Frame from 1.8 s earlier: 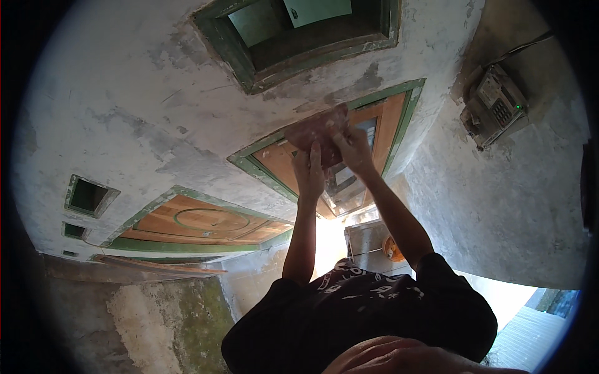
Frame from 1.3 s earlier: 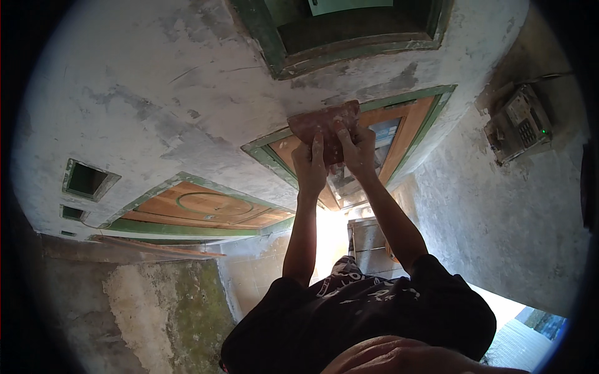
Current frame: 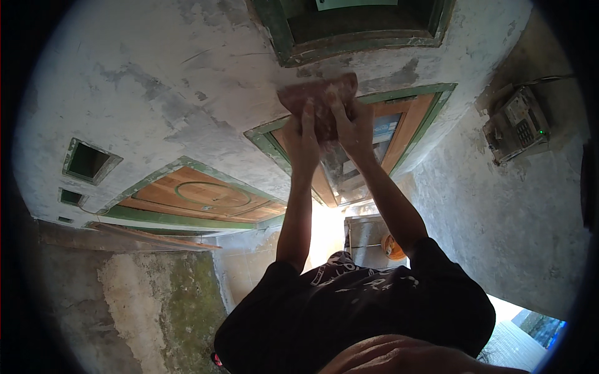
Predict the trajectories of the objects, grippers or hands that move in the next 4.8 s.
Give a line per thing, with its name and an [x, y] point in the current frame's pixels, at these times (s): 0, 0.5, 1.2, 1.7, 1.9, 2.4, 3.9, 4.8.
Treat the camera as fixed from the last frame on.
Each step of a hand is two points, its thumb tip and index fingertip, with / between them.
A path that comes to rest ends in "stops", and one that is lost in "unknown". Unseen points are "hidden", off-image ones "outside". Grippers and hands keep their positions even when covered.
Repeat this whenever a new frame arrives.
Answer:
reddish-brown sandpaper sheet: [319, 103] [317, 128] [309, 112] [310, 114] [308, 110] [302, 101] [302, 106] [338, 119]
left hand: [305, 108]/[316, 115] [306, 130]/[318, 138] [298, 119]/[310, 125] [296, 118]/[308, 128] [296, 115]/[308, 122] [287, 109]/[299, 120] [293, 118]/[303, 129] [333, 122]/[337, 120]
right hand: [332, 99]/[331, 116] [329, 123]/[325, 133] [321, 108]/[319, 126] [322, 106]/[320, 125] [321, 101]/[319, 121] [314, 94]/[315, 113] [315, 105]/[318, 118] [352, 113]/[347, 122]

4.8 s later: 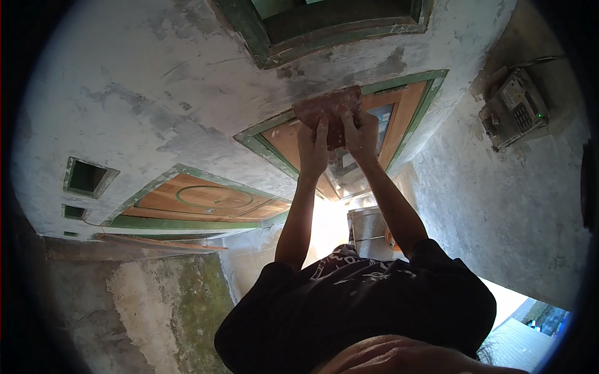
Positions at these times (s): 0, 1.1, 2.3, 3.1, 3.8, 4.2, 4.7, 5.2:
reddish-brown sandpaper sheet: [329, 114] [359, 106] [345, 104] [346, 101] [297, 136] [290, 132] [285, 124] [272, 103]
left hand: [324, 118]/[328, 115] [344, 124]/[353, 125] [342, 116]/[361, 120] [350, 115]/[372, 118] [279, 141]/[290, 135] [280, 136]/[288, 133] [271, 129]/[282, 129] [259, 110]/[273, 112]
right hand: [343, 107]/[339, 117] [369, 100]/[378, 107] [343, 100]/[354, 99] [339, 90]/[356, 88] [309, 126]/[312, 132] [301, 124]/[298, 135] [297, 118]/[298, 132] [286, 97]/[287, 116]

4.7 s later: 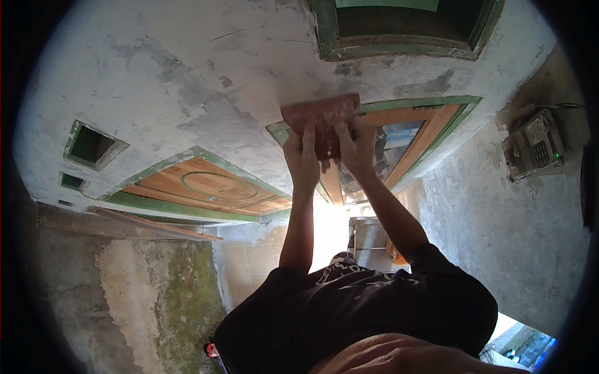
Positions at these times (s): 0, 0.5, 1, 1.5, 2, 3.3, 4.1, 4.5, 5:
reddish-brown sandpaper sheet: [322, 122] [317, 99] [322, 111] [377, 106] [378, 92] [372, 95] [361, 96] [349, 104] [363, 113]
left hand: [308, 126]/[318, 127] [302, 103]/[314, 107] [307, 113]/[319, 119] [348, 120]/[358, 140] [350, 106]/[361, 133] [345, 108]/[360, 133] [330, 96]/[349, 120] [321, 104]/[331, 97] [335, 111]/[338, 111]
right hand: [336, 118]/[333, 133] [334, 95]/[330, 115] [336, 109]/[332, 121] [389, 107]/[379, 113] [391, 92]/[380, 97] [382, 93]/[372, 102] [377, 89]/[363, 92] [359, 104]/[347, 111] [367, 114]/[360, 117]

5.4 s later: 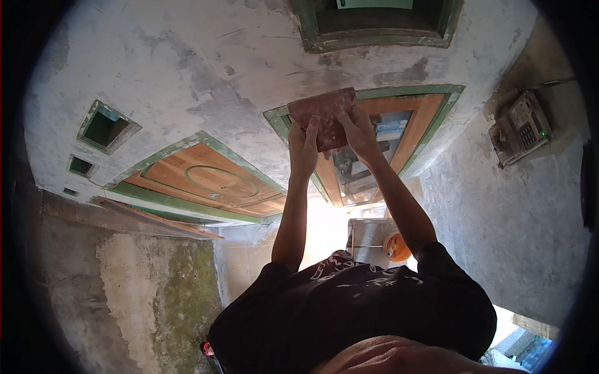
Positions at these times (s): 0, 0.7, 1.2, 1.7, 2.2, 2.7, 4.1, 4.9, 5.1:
reddish-brown sandpaper sheet: [325, 118] [314, 107] [307, 92] [324, 125] [301, 127] [300, 129] [293, 120] [291, 113] [285, 105]
left hand: [317, 118]/[319, 113] [299, 102]/[304, 103] [290, 88]/[298, 89] [321, 132]/[314, 121] [292, 130]/[295, 128] [290, 130]/[293, 130] [279, 123]/[288, 122] [273, 115]/[284, 115] [268, 109]/[280, 109]
right hand: [336, 108]/[331, 114] [324, 96]/[321, 107] [320, 82]/[318, 93] [332, 122]/[331, 129] [308, 125]/[305, 133] [305, 125]/[303, 133] [299, 116]/[300, 128] [294, 105]/[297, 124] [291, 100]/[296, 121]

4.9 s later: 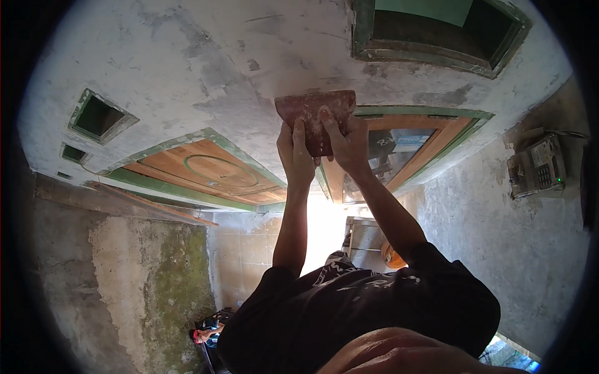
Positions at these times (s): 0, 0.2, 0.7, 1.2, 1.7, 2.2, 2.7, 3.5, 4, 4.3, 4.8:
reddish-brown sandpaper sheet: [316, 119] [311, 110] [309, 100] [309, 88] [351, 121] [349, 109] [350, 99] [333, 129] [330, 122] [334, 119] [341, 121]
left hand: [295, 119]/[307, 119] [292, 112]/[304, 113] [290, 107]/[301, 106] [288, 96]/[300, 98] [340, 128]/[341, 135] [336, 111]/[338, 123] [337, 101]/[341, 112] [323, 130]/[326, 137] [319, 123]/[324, 127] [321, 119]/[329, 126] [330, 123]/[337, 127]
right hand: [322, 111]/[322, 132] [320, 105]/[321, 129] [319, 98]/[318, 117] [324, 89]/[322, 98] [360, 119]/[358, 128] [361, 102]/[357, 113] [365, 95]/[359, 110] [343, 126]/[340, 141] [341, 119]/[340, 136] [346, 116]/[345, 134] [353, 120]/[351, 135]

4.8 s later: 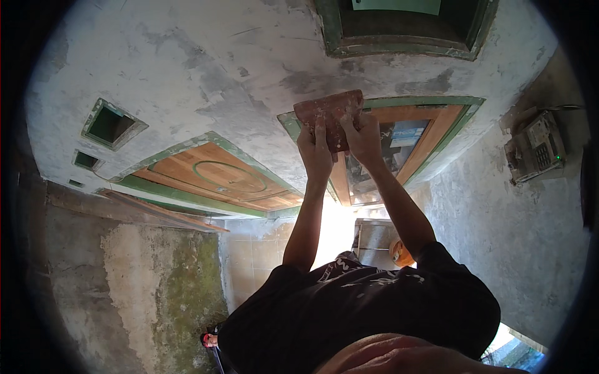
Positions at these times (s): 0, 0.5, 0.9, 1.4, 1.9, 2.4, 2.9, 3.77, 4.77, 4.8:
reddish-brown sandpaper sheet: [330, 117] [329, 103] [333, 89] [374, 88] [370, 87] [364, 92] [364, 92] [354, 65] [339, 74] [339, 74]
left hand: [320, 119]/[328, 124] [316, 103]/[323, 118] [317, 91]/[326, 102] [349, 77]/[365, 89] [346, 78]/[360, 94] [341, 81]/[355, 99] [340, 78]/[351, 100] [327, 57]/[337, 77] [349, 99]/[336, 60] [349, 100]/[337, 61]
right hand: [342, 115]/[342, 130] [340, 99]/[342, 121] [345, 85]/[346, 103] [390, 84]/[380, 100] [385, 84]/[377, 100] [378, 88]/[370, 101] [379, 94]/[367, 101] [354, 79]/[356, 86] [340, 82]/[338, 52] [340, 84]/[340, 53]

